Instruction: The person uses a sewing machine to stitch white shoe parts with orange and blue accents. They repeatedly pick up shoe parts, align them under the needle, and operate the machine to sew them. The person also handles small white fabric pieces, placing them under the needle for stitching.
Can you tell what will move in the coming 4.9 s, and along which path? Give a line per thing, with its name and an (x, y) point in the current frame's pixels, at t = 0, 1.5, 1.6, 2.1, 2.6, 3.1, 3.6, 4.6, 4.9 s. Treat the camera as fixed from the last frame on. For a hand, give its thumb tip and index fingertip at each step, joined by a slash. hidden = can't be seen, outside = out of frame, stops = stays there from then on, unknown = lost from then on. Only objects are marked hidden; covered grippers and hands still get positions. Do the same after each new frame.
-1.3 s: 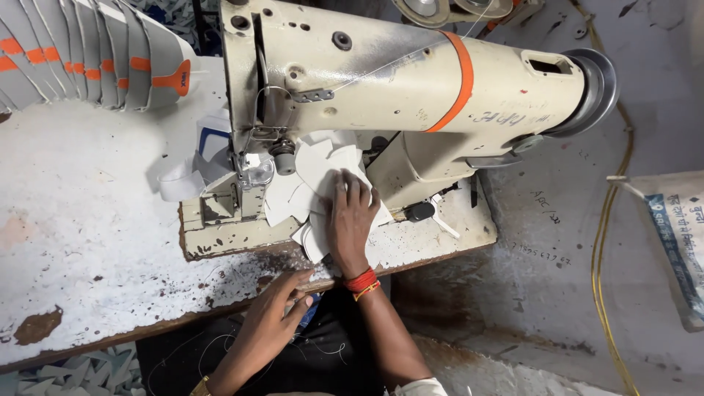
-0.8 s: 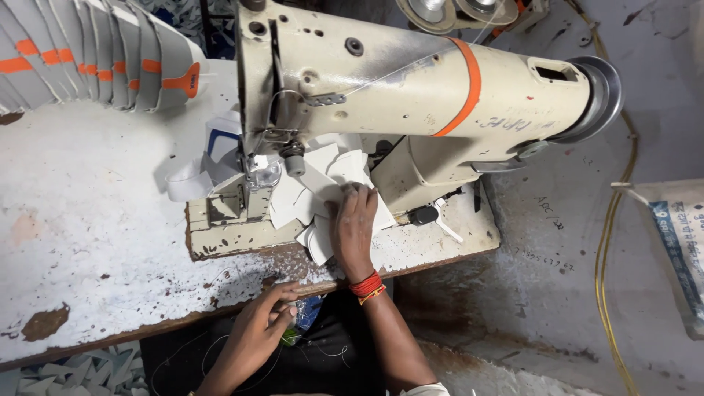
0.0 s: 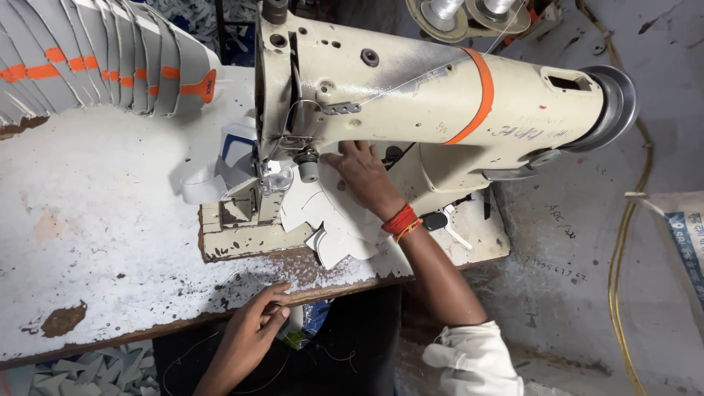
white and grey shoe upper with orange heel: hidden outside outside (183, 246) (187, 261) (191, 281) (195, 283) (256, 214) (252, 208)
small white fabric piece: hidden (375, 239) (374, 237) (202, 311) (235, 315) (218, 242) (215, 257) hidden hidden
left hand: (286, 308)/(286, 285) outside outside (181, 325)/(186, 306) unknown
right hand: (341, 177)/(323, 154) (378, 244)/(376, 228) (377, 238)/(372, 226) (228, 322)/(229, 317) (251, 307)/(253, 305) (243, 260)/(237, 226) (219, 316)/(219, 252) (278, 246)/(292, 196) (265, 241)/(286, 194)

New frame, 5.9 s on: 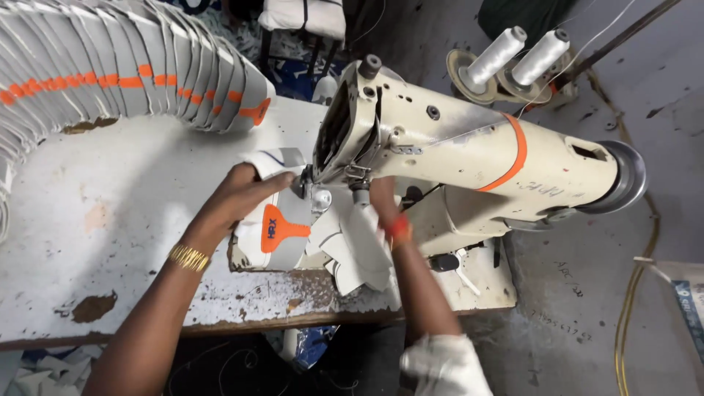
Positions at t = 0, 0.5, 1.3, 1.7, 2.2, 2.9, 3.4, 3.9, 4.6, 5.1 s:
white and grey shoe upper with orange heel: (275, 212) (283, 224) (274, 208) (272, 171) (270, 203) (275, 188) stops
white and grey shoe upper with orange heel: hidden hidden hidden hidden hidden hidden hidden (189, 269) (209, 298) (206, 296)
small white fabric piece: hidden hidden hidden hidden (343, 238) (350, 263) (280, 309) (207, 352) (288, 266) hidden
left hand: (282, 181)/(286, 180) (283, 251)/(236, 193) (284, 211)/(267, 169) (283, 167)/(261, 127) (302, 150)/(310, 98) (43, 221)/(35, 202) (85, 223)/(83, 223) (175, 360)/(166, 329) (199, 309)/(198, 279) (205, 304)/(204, 269)
right hand: (345, 187)/(361, 165) (297, 286)/(306, 271) (294, 256)/(300, 241) (300, 221)/(305, 220) (331, 252)/(344, 226) (365, 289)/(371, 280) (298, 313)/(297, 311) (237, 347)/(225, 340) (300, 267)/(296, 243) (241, 308)/(237, 260)

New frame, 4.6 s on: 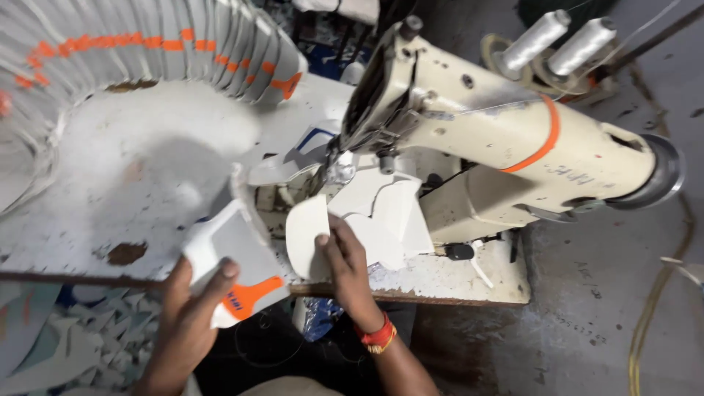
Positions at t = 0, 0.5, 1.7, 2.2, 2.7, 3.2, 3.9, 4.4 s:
white and grey shoe upper with orange heel: (233, 259) (230, 256) (303, 195) (306, 180) (304, 167) (301, 170) (302, 198) (299, 159)
left hand: (224, 266)/(224, 240) (229, 261)/(230, 231) (320, 166)/(322, 148) (323, 153)/(329, 141) (319, 150)/(321, 131) (298, 175)/(285, 164) (309, 220)/(301, 172) (312, 173)/(300, 130)
right hand: (319, 237)/(317, 216) (261, 270)/(261, 226) (317, 218)/(339, 183) (362, 185)/(373, 169) (377, 137)/(390, 129) (369, 189)/(374, 178) (309, 259)/(313, 254) (315, 211)/(320, 203)

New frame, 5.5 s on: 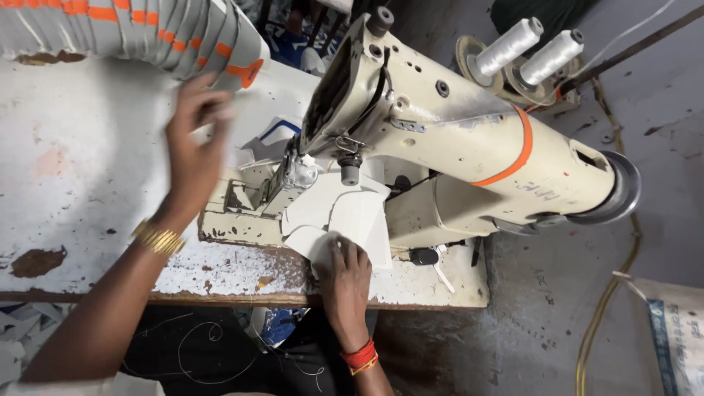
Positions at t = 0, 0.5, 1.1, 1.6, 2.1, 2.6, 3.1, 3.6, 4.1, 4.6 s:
white and grey shoe upper with orange heel: hidden hidden outside outside (154, 257) (184, 273) (199, 268) (220, 258) (276, 208) (269, 200)
small white fabric piece: (316, 244) (333, 259) (277, 275) (215, 319) (209, 303) (267, 250) (235, 214) hidden hidden hidden
right hand: (319, 263)/(335, 235) (343, 259)/(348, 240) (286, 280)/(279, 266) (234, 312)/(226, 312) (215, 307)/(209, 309) (277, 258)/(284, 232) (228, 290)/(234, 237) (246, 290)/(259, 234) (296, 240)/(310, 198) (287, 228)/(306, 191)

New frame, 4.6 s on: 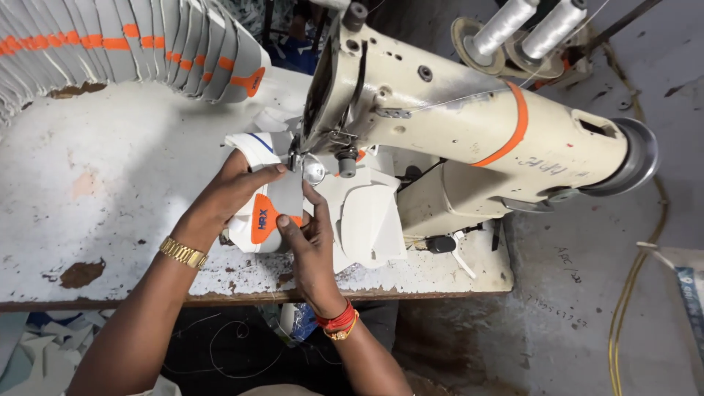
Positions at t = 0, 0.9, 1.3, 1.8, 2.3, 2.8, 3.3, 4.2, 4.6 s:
white and grey shoe upper with orange heel: (267, 195) (263, 199) (264, 198) (265, 200) (148, 179) (127, 204) (112, 198) stops
metal sewing machine handwheel: (635, 157) (633, 157) (627, 159) (617, 163) (606, 162) (605, 169) (610, 169) (615, 169) (616, 167)
left hand: (281, 171)/(283, 153) (275, 172)/(277, 158) (275, 172)/(279, 153) (276, 175)/(277, 158) (194, 225)/(175, 223) (193, 242)/(174, 227) (217, 255)/(209, 235) (214, 260)/(209, 240) (214, 259)/(208, 241)
right hand: (282, 218)/(301, 182) (646, 178)/(678, 159) (667, 116)/(657, 106) (614, 101)/(629, 100) (601, 106)/(618, 102) (601, 108)/(622, 106) (616, 113)/(630, 111) (611, 113)/(623, 116) (609, 110)/(622, 115)

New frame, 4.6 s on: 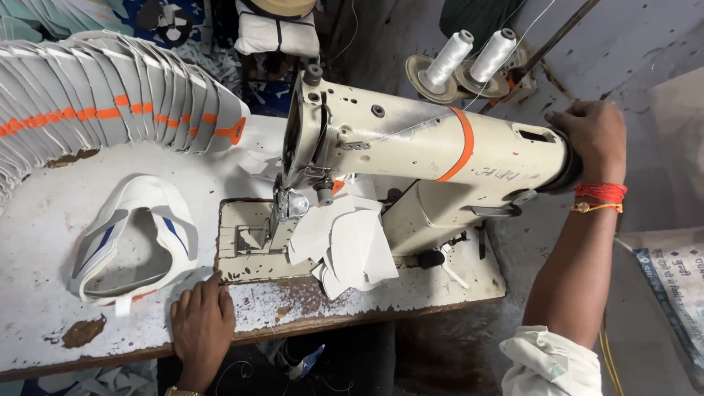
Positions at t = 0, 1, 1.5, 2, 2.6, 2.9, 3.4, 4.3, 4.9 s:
left hand: (225, 291)/(218, 274) (224, 291)/(219, 274) (217, 293)/(217, 284) (221, 307)/(223, 293) (226, 301)/(227, 291) (226, 299)/(227, 289) (226, 298)/(227, 288) (277, 198)/(278, 183) (275, 193)/(282, 183)
right hand: (553, 116)/(565, 119) (558, 121)/(572, 125) (439, 230)/(449, 219) (320, 217)/(313, 229) (314, 219)/(310, 214) (308, 205)/(304, 214) (324, 211)/(319, 214) (306, 209)/(310, 200) (310, 209)/(312, 201)

